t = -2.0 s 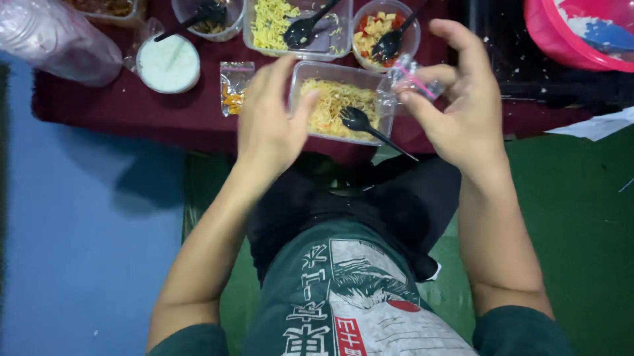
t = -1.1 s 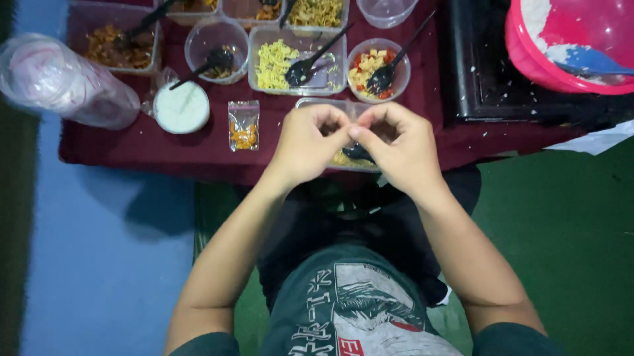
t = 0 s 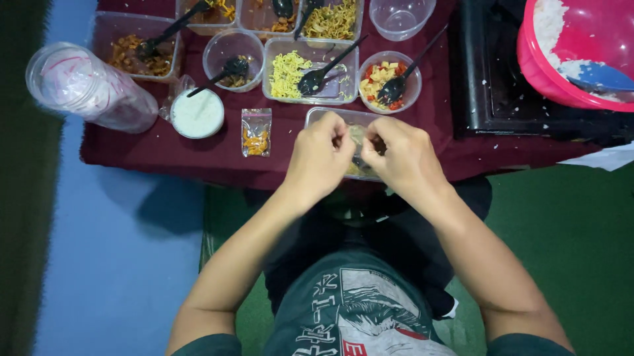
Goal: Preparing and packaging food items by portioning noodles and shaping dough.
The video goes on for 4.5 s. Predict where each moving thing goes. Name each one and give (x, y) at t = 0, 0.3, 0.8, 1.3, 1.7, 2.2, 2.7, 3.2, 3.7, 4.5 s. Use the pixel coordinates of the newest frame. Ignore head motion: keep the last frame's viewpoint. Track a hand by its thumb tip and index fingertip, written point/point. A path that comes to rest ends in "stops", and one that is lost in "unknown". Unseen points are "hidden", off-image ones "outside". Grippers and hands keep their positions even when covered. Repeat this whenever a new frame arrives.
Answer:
small clear zip bag for noodles: (357, 144) (367, 167) (365, 146) (336, 131) (368, 148) (323, 131) (318, 131) (319, 129) (331, 127) (350, 125)
black plastic spork: (387, 170) (387, 170) (387, 170) (387, 170) (387, 170) (378, 157) (386, 138) (379, 139) (402, 128) (407, 101)
left hand: (348, 138)/(346, 137) (351, 161)/(364, 156) (357, 148)/(359, 147) (347, 138)/(348, 133) (359, 155)/(356, 149) (321, 142)/(320, 140) (316, 143)/(315, 141) (320, 141)/(318, 137) (326, 132)/(317, 129) (343, 131)/(340, 125)
right hand: (366, 139)/(366, 138) (373, 159)/(375, 153) (373, 139)/(377, 127) (390, 131)/(393, 127) (380, 143)/(381, 137) (401, 184)/(406, 166) (426, 148)/(414, 142) (410, 144)/(399, 138) (443, 130)/(432, 125) (459, 74)/(444, 78)

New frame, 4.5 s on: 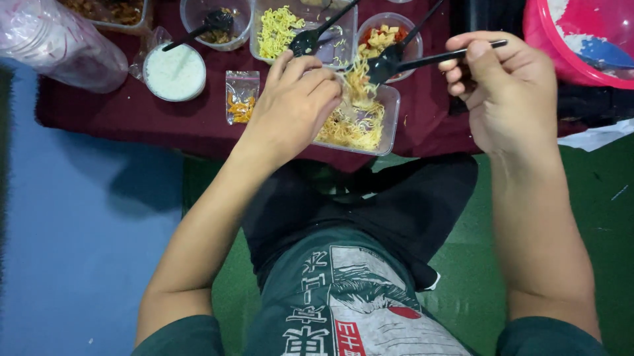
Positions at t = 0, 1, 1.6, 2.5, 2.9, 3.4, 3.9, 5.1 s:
small clear zip bag for noodles: (347, 94) (352, 111) (355, 114) (349, 109) (328, 111) (323, 117) (315, 115) (328, 106)
black plastic spork: (428, 59) (375, 80) (375, 82) (391, 73) (406, 111) (391, 132) (382, 132) (421, 61)
left hand: (339, 100)/(335, 94) (346, 112)/(347, 110) (341, 112)/(348, 107) (337, 120)/(348, 113) (318, 106)/(326, 107) (313, 114)/(315, 112) (314, 106)/(312, 104) (327, 105)/(323, 109)
right hand: (470, 39)/(452, 44) (372, 75)/(365, 79) (373, 85)/(366, 82) (407, 60)/(395, 70) (416, 101)/(409, 103) (416, 127)/(406, 125) (409, 134)/(403, 129) (471, 56)/(460, 51)

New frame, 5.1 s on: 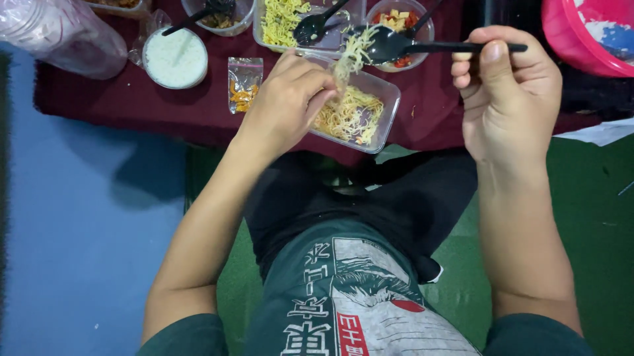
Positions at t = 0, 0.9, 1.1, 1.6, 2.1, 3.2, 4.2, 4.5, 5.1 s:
small clear zip bag for noodles: (335, 94) (347, 120) (349, 120) (349, 113) (330, 103) (313, 108) (327, 88) (335, 90) (329, 100)
black plastic spork: (436, 46) (371, 73) (372, 77) (389, 65) (425, 59) (352, 90) outside outside (411, 56)
left hand: (334, 93)/(330, 97) (353, 104)/(346, 101) (355, 98)/(348, 96) (357, 94)/(351, 93) (331, 98)/(321, 101) (309, 112)/(312, 107) (324, 84)/(319, 86) (331, 85)/(323, 86) (327, 91)/(323, 91)
right hand: (490, 41)/(477, 36) (380, 58)/(368, 59) (382, 63)/(369, 63) (405, 51)/(387, 53) (449, 51)/(431, 50) (366, 95)/(363, 83) outside outside (437, 45)/(431, 37)

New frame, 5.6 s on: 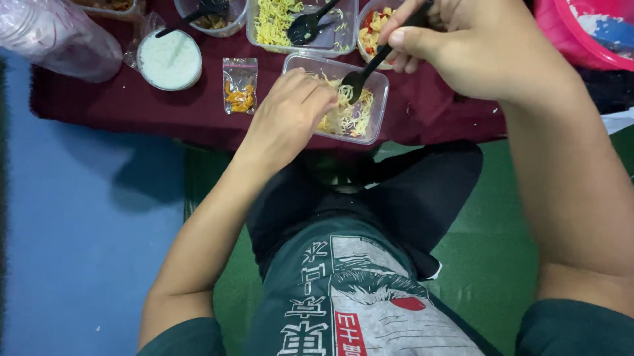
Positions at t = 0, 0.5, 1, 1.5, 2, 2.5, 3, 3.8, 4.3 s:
small clear zip bag for noodles: (334, 112) (338, 105) (336, 112) (328, 111) (327, 111) (335, 117) (336, 120) (320, 70) (348, 88)
black plastic spork: (379, 56) (357, 82) (369, 61) (389, 82) (391, 84) (359, 83) (350, 101) (361, 126) (361, 126)
left hand: (334, 102)/(330, 102) (342, 104)/(339, 95) (329, 103)/(335, 90) (322, 104)/(325, 100) (319, 100)/(327, 96) (333, 110)/(328, 105) (336, 114)/(322, 116) (316, 58)/(311, 65) (334, 74)/(340, 64)
right hand: (393, 38)/(383, 40) (362, 77)/(351, 78) (383, 53)/(369, 49) (405, 75)/(399, 69) (418, 84)/(413, 80) (363, 85)/(356, 81) (360, 101)/(352, 96) (366, 135)/(379, 102) (354, 80)/(356, 81)

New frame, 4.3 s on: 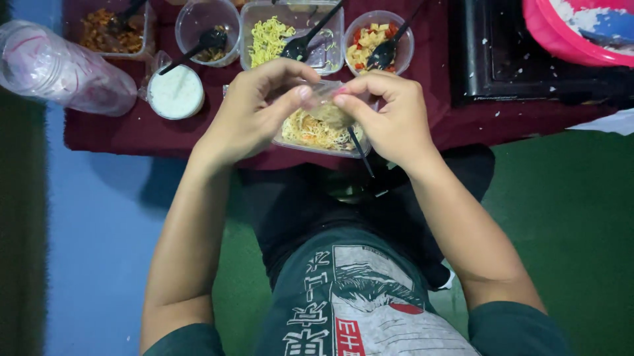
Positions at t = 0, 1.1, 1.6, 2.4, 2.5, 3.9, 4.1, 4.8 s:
small clear zip bag for noodles: (329, 105) (366, 80) (375, 79) (343, 97) (342, 103) (321, 106) (285, 105) (207, 114)
left hand: (312, 94)/(318, 84) (329, 95)/(321, 51) (300, 85)/(298, 94) (336, 82)/(343, 73) (339, 87)/(343, 80) (205, 89)/(133, 74) (198, 93)/(124, 76) (210, 112)/(207, 110)
right hand: (336, 97)/(338, 97) (380, 67)/(382, 66) (387, 68)/(392, 62) (361, 80)/(362, 72) (358, 81)/(358, 75) (338, 86)/(339, 92) (298, 83)/(297, 89) (249, 131)/(246, 78)

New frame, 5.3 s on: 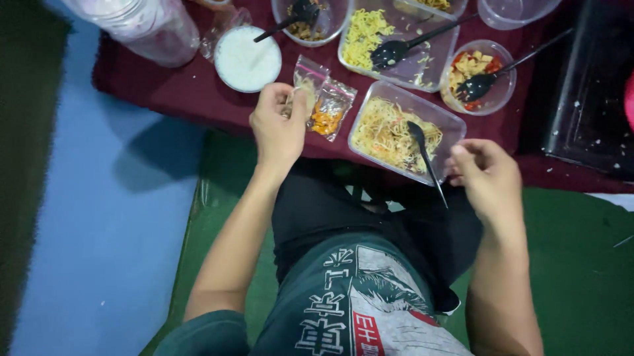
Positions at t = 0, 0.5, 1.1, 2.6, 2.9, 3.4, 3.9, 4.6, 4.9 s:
small clear zip bag for noodles: (305, 87) (297, 98) (291, 95) (300, 95) (307, 95) (313, 101) (307, 104) hidden hidden
clear rectangular container of thin noodles: (407, 133) (408, 145) outside hidden hidden hidden hidden hidden hidden
black plastic spork: (426, 158) (430, 169) outside hidden hidden hidden hidden hidden hidden
small zip bag of orange food: (331, 110) (331, 110) (331, 110) (331, 110) (331, 110) (331, 110) (331, 110) (346, 103) (357, 107)
left hand: (301, 96)/(295, 93) (311, 122)/(280, 90) (289, 130)/(283, 104) (304, 127)/(286, 102) (325, 133)/(300, 106) (323, 118)/(295, 97) (316, 113)/(293, 79) (349, 101)/(326, 83) (353, 108)/(342, 88)
right hand: (455, 149)/(457, 143) (449, 161)/(443, 149) outside (417, 130)/(416, 123) (433, 166)/(437, 164) (394, 158)/(396, 146) (363, 148)/(369, 121) stops

